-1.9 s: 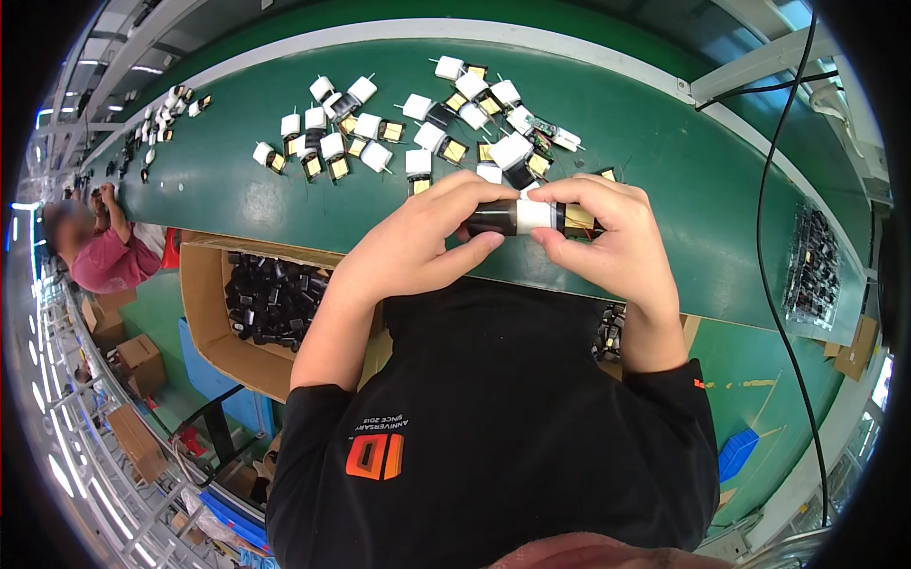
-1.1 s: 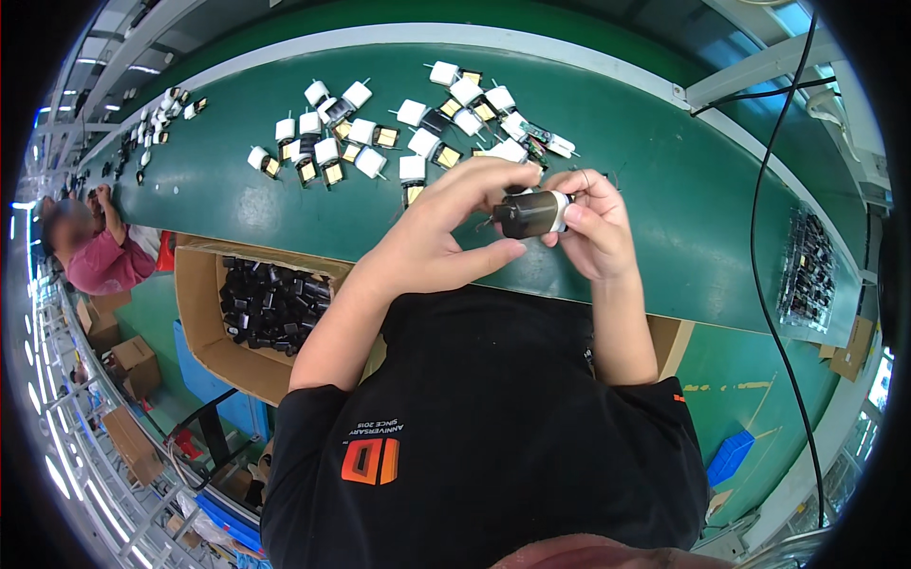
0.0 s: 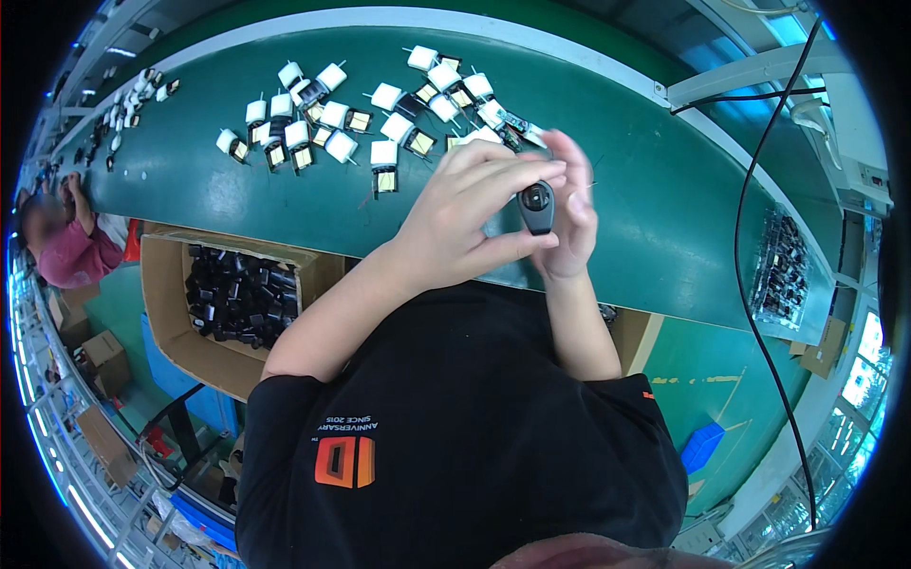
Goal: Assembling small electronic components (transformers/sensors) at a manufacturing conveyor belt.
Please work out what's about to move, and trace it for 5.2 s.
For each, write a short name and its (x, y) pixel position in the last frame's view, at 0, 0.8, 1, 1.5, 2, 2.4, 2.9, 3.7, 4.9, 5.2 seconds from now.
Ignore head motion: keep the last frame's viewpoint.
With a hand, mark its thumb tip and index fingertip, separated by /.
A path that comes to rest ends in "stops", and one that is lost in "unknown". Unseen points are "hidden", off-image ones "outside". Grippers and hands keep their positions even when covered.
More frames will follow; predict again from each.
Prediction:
dark translucent plastic shell: (537, 206) (539, 220) (546, 221) (542, 229) hidden hidden hidden hidden hidden hidden
dark translucent plastic shell: hidden hidden hidden hidden hidden hidden hidden hidden (439, 225) (470, 211)
white-capped component with gold battery: (528, 131) (528, 131) (528, 131) (528, 131) (528, 131) (517, 125) (541, 133) (583, 189) (567, 249) (558, 229)
left hand: (539, 242)/(557, 170) (547, 262)/(537, 173) (548, 263)/(535, 166) (552, 271)/(547, 184) (242, 264)/(241, 260) (306, 265)/(301, 254) (317, 277)/(316, 264) (296, 247)/(276, 234) (443, 251)/(453, 195) (475, 240)/(490, 186)
right hand: (578, 190)/(555, 151) (549, 256)/(533, 187) (557, 254)/(531, 184) (548, 266)/(540, 198) (628, 290)/(631, 281) (519, 135)/(518, 106) (539, 139)/(540, 119) (599, 184)/(591, 138) (565, 269)/(573, 228) (540, 253)/(583, 199)

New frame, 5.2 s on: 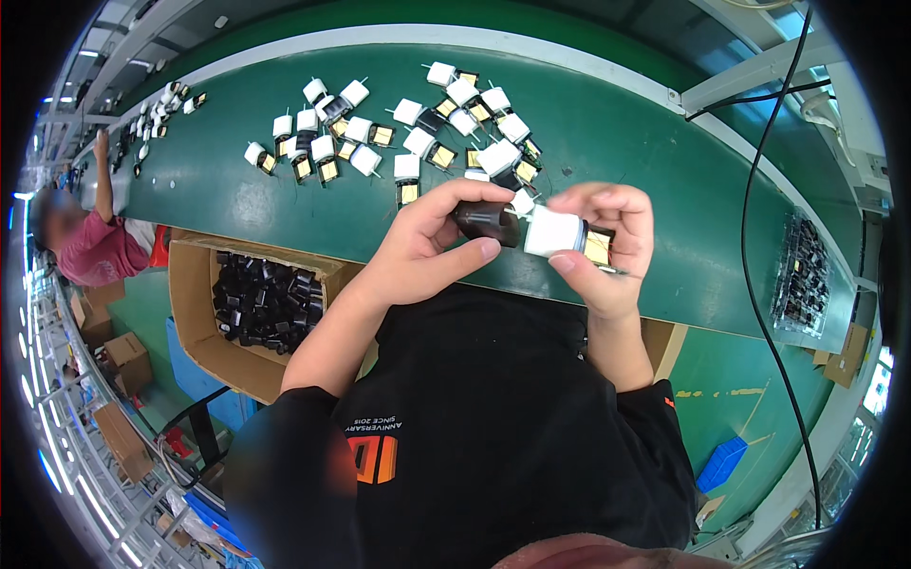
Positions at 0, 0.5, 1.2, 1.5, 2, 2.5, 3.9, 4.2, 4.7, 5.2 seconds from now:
dark translucent plastic shell: (487, 222) (499, 233) (504, 214) (520, 219) (595, 259) (598, 265) (582, 244) (591, 246) (614, 232) (614, 236)
white-capped component with gold battery: (569, 238) (572, 230) (560, 215) (569, 218) hidden hidden (559, 208) (569, 210) (576, 218) (579, 218)
left hand: (491, 250)/(506, 198) (503, 253)/(524, 203) (514, 238)/(515, 191) (534, 249)/(539, 190) (591, 288)/(606, 230) (597, 298)/(613, 236) (564, 280)/(590, 177) (572, 283)/(581, 169) (559, 249)/(588, 176) (562, 242)/(594, 172)
right hand: (553, 261)/(594, 208) (551, 257)/(578, 185) (578, 241)/(588, 171) (555, 234)/(557, 203) (608, 229)/(590, 198) (608, 233)/(592, 205) (573, 290)/(576, 196) (585, 283)/(582, 199) (640, 250)/(609, 196) (639, 254)/(605, 194)

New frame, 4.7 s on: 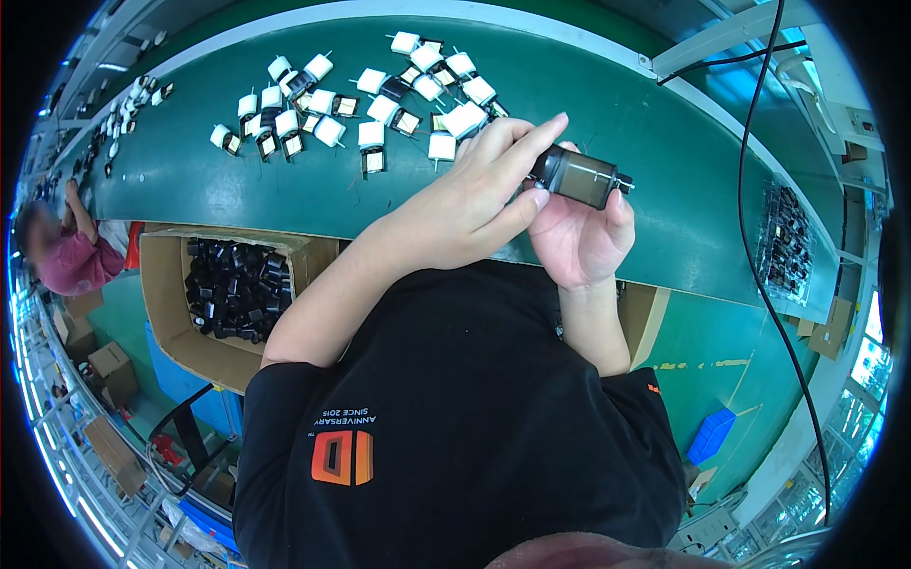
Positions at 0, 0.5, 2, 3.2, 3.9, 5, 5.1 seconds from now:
dark translucent plastic shell: hidden hidden hidden (294, 208) (448, 169) (558, 209) (562, 214)
white-capped component with gold battery: (485, 97) (485, 97) (485, 97) (562, 106) (509, 159) hidden hidden
left hand: (530, 200)/(557, 124) (534, 193)/(562, 118) (301, 286)/(280, 285) (320, 242)/(272, 167) (442, 188)/(460, 146) (559, 232)/(579, 168) (562, 234)/(583, 171)
right hand: (617, 197)/(580, 144) (616, 201)/(576, 142) (532, 67)/(536, 57) (582, 94)/(565, 89) (503, 193)/(501, 158) (575, 195)/(557, 161) (574, 194)/(556, 163)

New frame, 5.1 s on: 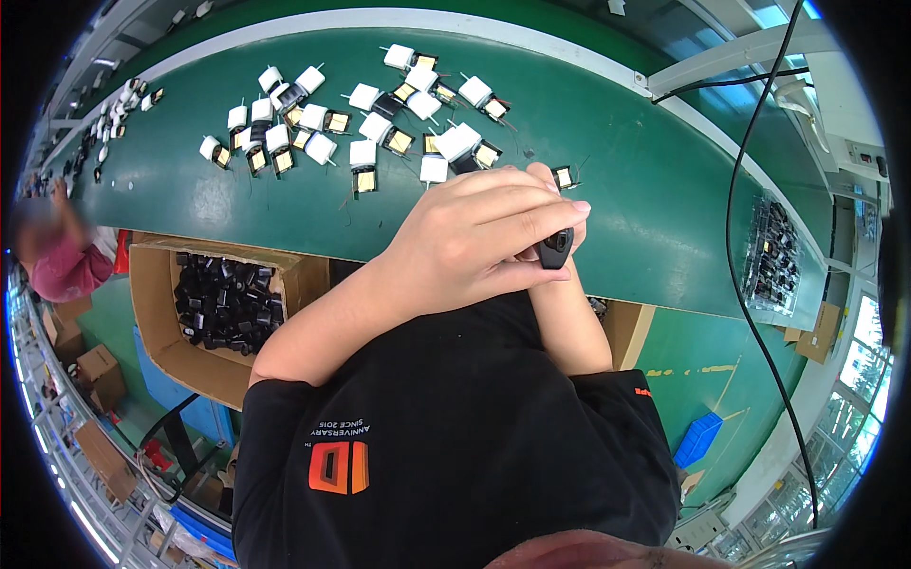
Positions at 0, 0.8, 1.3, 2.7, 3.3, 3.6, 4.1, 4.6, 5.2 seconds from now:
dark translucent plastic shell: (555, 248) (558, 254) (553, 248) (530, 209) (530, 228) (549, 272) hidden hidden hidden
white-capped component with gold battery: hidden hidden hidden hidden (505, 196) (533, 240) hidden hidden hidden
white-capped component with gold battery: hidden hidden hidden hidden hidden hidden hidden outside (535, 51)
left hand: (555, 268)/(579, 210) (549, 277)/(580, 220) (551, 269)/(580, 215) (510, 240)/(513, 127) (531, 257)/(516, 149) (506, 290)/(498, 177) (279, 276)/(269, 264) (307, 284)/(300, 279) (269, 202)/(233, 188)
right hand: (568, 224)/(550, 192) (587, 230)/(559, 201) (597, 235)/(559, 200) (549, 229)/(516, 170) (534, 261)/(532, 191) (549, 314)/(559, 257) (592, 178)/(590, 172) outside (538, 68)/(522, 36)

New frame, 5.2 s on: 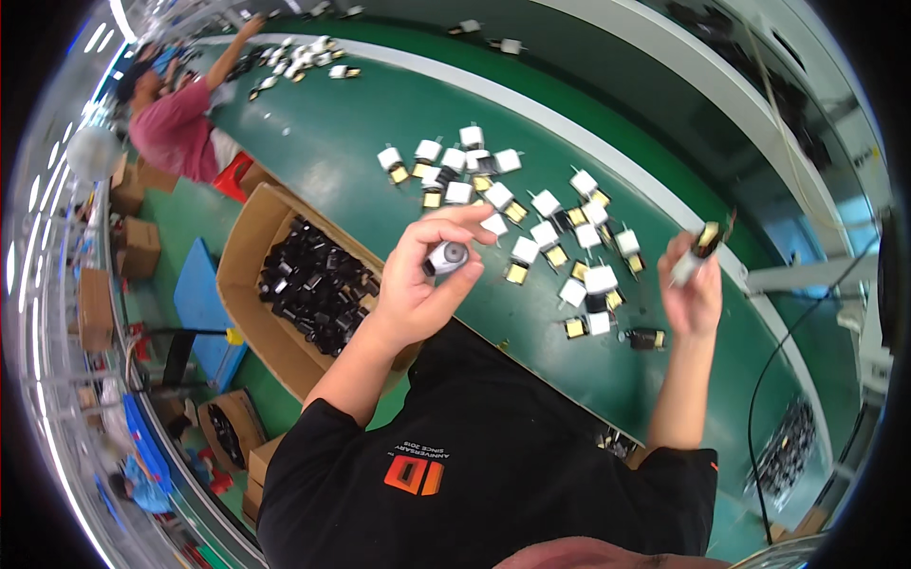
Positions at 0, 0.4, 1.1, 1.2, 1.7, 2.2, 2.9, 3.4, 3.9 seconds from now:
dark translucent plastic shell: (446, 259) (587, 331) (594, 337) (590, 336) (609, 331) (637, 386) (637, 389) (644, 397) (644, 394)
white-capped component with gold battery: (697, 252) (653, 374) (631, 350) (624, 347) (641, 344) hidden hidden hidden hidden
left hand: (481, 268)/(466, 241) (575, 350)/(612, 313) (589, 358)/(623, 323) (588, 353)/(621, 318) (599, 354)/(625, 308) (632, 401)/(671, 363) (636, 406)/(676, 371) (640, 415)/(680, 376) (640, 412)/(677, 377)
right hand: (695, 268)/(693, 233) (616, 377)/(648, 348) (596, 357)/(615, 335) (593, 351)/(613, 329) (629, 346)/(639, 323) (641, 362)/(634, 344) (644, 365)/(637, 345) (657, 371)/(644, 354) (657, 369)/(647, 351)

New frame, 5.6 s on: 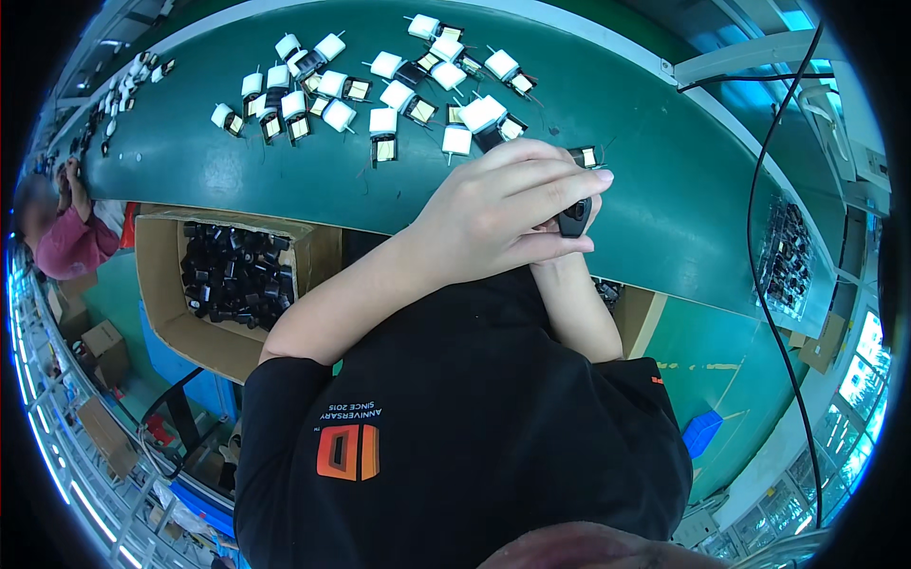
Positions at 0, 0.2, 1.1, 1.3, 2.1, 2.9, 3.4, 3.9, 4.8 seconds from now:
dark translucent plastic shell: (574, 218) (571, 219) (572, 214) (572, 211) (554, 224) (559, 225) (554, 209) (574, 204) (591, 222)
white-capped component with gold battery: hidden hidden hidden hidden hidden hidden hidden (541, 160) (574, 181)
right hand: (583, 197)/(568, 173) (581, 192)/(565, 171) (574, 170)/(554, 165) (572, 168)/(550, 165) (558, 199)/(545, 173) (548, 182)/(526, 168) (582, 205)/(541, 151) (569, 236)/(556, 151) (592, 264)/(586, 176)

